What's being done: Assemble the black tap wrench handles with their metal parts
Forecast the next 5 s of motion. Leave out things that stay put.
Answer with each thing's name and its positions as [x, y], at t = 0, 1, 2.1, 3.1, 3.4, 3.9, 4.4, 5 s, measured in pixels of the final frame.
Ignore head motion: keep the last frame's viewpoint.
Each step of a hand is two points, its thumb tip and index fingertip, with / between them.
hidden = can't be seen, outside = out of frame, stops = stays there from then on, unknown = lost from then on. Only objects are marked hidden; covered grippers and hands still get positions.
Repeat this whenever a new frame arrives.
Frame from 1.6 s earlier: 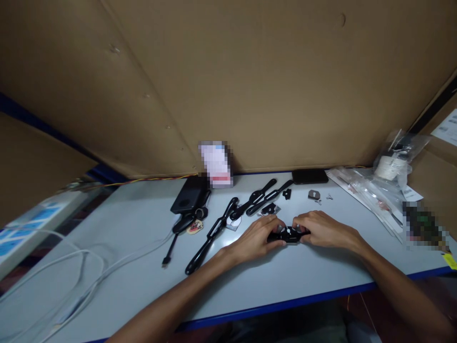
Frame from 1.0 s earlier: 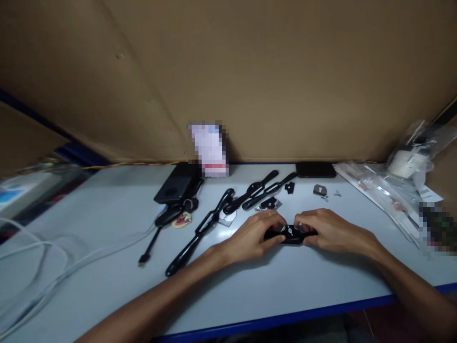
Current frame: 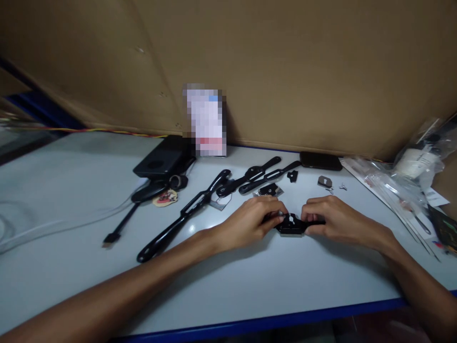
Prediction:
right hand: [308, 229]/[308, 230] [306, 223]/[291, 223] [307, 222]/[290, 220] [303, 222]/[285, 221] [301, 220]/[280, 221] [301, 221]/[285, 218] [304, 222]/[278, 221] [303, 223]/[286, 216]

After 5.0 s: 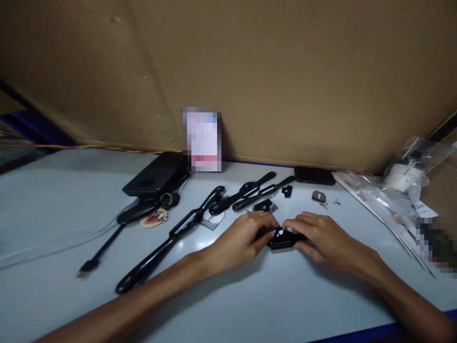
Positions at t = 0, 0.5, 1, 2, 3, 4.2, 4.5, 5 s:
black two-handled wrench with fitted plate and screw: [283, 239] [301, 247] [325, 215] [353, 195] hidden hidden hidden hidden
black two-handled wrench body: [248, 189] [248, 189] [248, 189] [248, 189] [251, 188] [285, 243] stops
left hand: [274, 232]/[280, 235] [278, 224]/[280, 223] [278, 223]/[277, 220] [267, 214]/[273, 216] [245, 189]/[239, 192] [277, 236]/[284, 236] [279, 238]/[285, 241] [281, 255]/[289, 240]
right hand: [298, 241]/[281, 234] [325, 250]/[308, 243] [336, 228]/[335, 217] [354, 199]/[352, 196] [329, 196]/[327, 192] [324, 202]/[324, 196] [324, 201]/[324, 189] [322, 192]/[325, 190]

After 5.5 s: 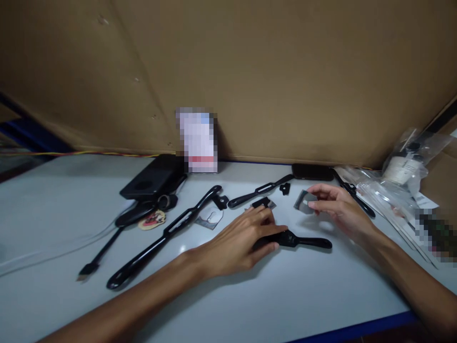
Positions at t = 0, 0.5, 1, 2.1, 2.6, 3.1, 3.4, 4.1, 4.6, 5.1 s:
slotted gray metal blade: [305, 202] [298, 222] [294, 229] [289, 238] stops
small black cap plate: [261, 202] [261, 202] [261, 202] [261, 202] [261, 202] [261, 202] [261, 202] [261, 203] [283, 212] [299, 208]
left hand: [278, 245]/[290, 233] [284, 247]/[287, 234] [285, 246]/[285, 239] [285, 245]/[290, 231] [284, 246]/[289, 228] [277, 228]/[281, 212] [247, 192]/[255, 192] [255, 207]/[255, 207] [276, 215]/[269, 222] [266, 212]/[268, 221]
right hand: [307, 206]/[305, 195] [301, 220]/[295, 210] [292, 220]/[287, 217] [292, 230]/[298, 238] [294, 229]/[298, 236] [294, 216]/[296, 223] [306, 198]/[307, 206] [304, 203]/[302, 210] [288, 220]/[288, 225] [301, 206]/[303, 212]

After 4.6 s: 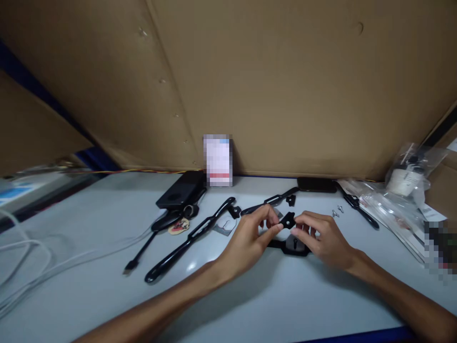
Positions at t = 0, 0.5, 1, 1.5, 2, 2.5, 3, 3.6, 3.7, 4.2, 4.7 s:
small black cap plate: [288, 221] [302, 218] [297, 237] [296, 241] [294, 245] stops
small silver thumb screw: [336, 213] [336, 213] [336, 213] [336, 213] [336, 213] [336, 213] [333, 213] [305, 224] [300, 231] [294, 239] [291, 237]
left hand: [282, 223]/[275, 230] [272, 221]/[275, 229] [278, 229]/[279, 239] [280, 231]/[281, 241] [279, 231]/[282, 239] [279, 230]/[280, 238] [276, 229]/[287, 229] [290, 261]/[292, 235] [289, 261]/[292, 236] [289, 261]/[291, 240] [288, 256]/[289, 239]
right hand: [292, 228]/[292, 233] [304, 215]/[306, 221] [300, 231]/[296, 234] [300, 231]/[297, 237] [298, 238]/[291, 245] [346, 195]/[338, 195] [345, 216]/[333, 213] [311, 226]/[302, 224] [308, 231]/[301, 235] [303, 238]/[294, 245] [302, 236]/[293, 244]

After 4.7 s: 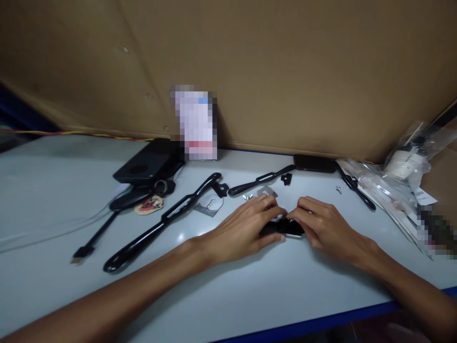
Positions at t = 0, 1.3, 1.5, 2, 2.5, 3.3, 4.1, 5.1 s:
left hand: [284, 237]/[285, 219] [284, 238]/[268, 230] [285, 238]/[267, 231] [285, 239]/[266, 232] [284, 238]/[265, 232] [284, 239]/[265, 232] [285, 238]/[267, 233] [287, 241]/[269, 229]
right hand: [300, 217]/[289, 225] [291, 221]/[286, 218] [287, 218]/[297, 227] [296, 200]/[309, 224] [303, 190]/[304, 208] [298, 199]/[294, 214] [288, 223]/[295, 230] [288, 226]/[291, 224]

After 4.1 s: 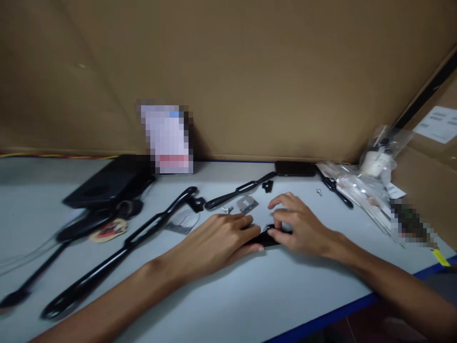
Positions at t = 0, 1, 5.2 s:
black two-handled wrench body: [270, 237] [271, 239] [310, 229]
small silver thumb screw: [268, 228] [270, 230] [309, 221]
left hand: [265, 248]/[248, 244] [267, 250]/[250, 240] [238, 222]/[245, 201]
right hand: [269, 231]/[276, 237] [268, 235]/[271, 232] [296, 187]/[291, 190]

